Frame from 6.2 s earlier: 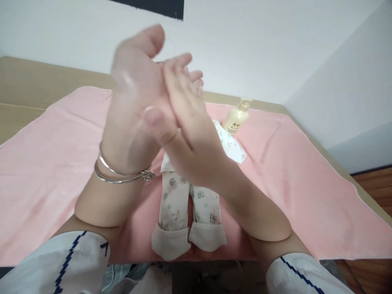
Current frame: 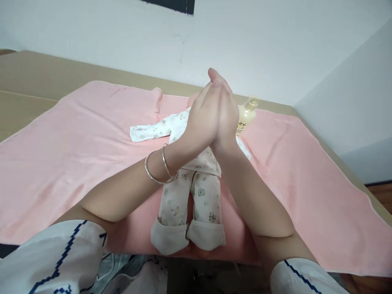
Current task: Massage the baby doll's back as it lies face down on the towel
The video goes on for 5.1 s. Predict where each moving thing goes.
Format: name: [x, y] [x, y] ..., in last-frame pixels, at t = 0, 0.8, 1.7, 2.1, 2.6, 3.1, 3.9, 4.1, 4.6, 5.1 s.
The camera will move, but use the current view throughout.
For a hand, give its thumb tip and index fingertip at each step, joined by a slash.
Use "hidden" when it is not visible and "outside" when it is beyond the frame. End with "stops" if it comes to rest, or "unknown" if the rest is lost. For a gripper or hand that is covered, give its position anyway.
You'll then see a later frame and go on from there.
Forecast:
right hand: [216, 80]/[208, 68] [204, 110]/[198, 106] [195, 120]/[206, 110] [192, 119]/[194, 109] [188, 127]/[187, 115] [198, 115]/[207, 107] [196, 116]/[204, 111] [197, 115]/[204, 112] [199, 125]/[201, 131] [199, 118]/[202, 118]

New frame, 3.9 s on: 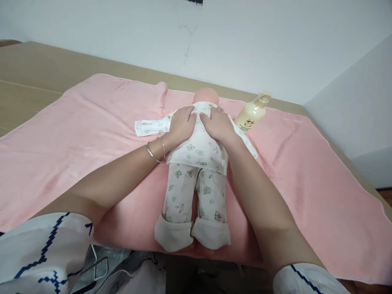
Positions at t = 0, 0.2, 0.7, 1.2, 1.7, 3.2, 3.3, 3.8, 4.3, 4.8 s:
left hand: [192, 113]/[196, 109] [198, 114]/[199, 117] [196, 112]/[199, 120] [199, 118]/[201, 124] [199, 113]/[202, 115] [198, 116]/[200, 120] [197, 114]/[199, 119] [198, 114]/[200, 118] [199, 117]/[199, 118] [199, 110]/[197, 116]
right hand: [202, 112]/[210, 108] [203, 112]/[211, 108] [205, 122]/[207, 129] [206, 114]/[208, 114] [207, 115]/[206, 120] [205, 118]/[206, 119] [205, 119]/[205, 125] [206, 113]/[208, 110] [206, 114]/[209, 107] [208, 119]/[210, 128]

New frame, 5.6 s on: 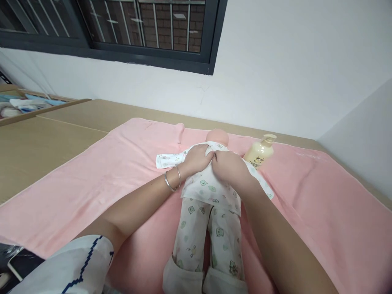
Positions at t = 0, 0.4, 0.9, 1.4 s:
right hand: [218, 158]/[216, 164] [218, 151]/[219, 149] [219, 151]/[215, 147] [216, 152]/[212, 146]

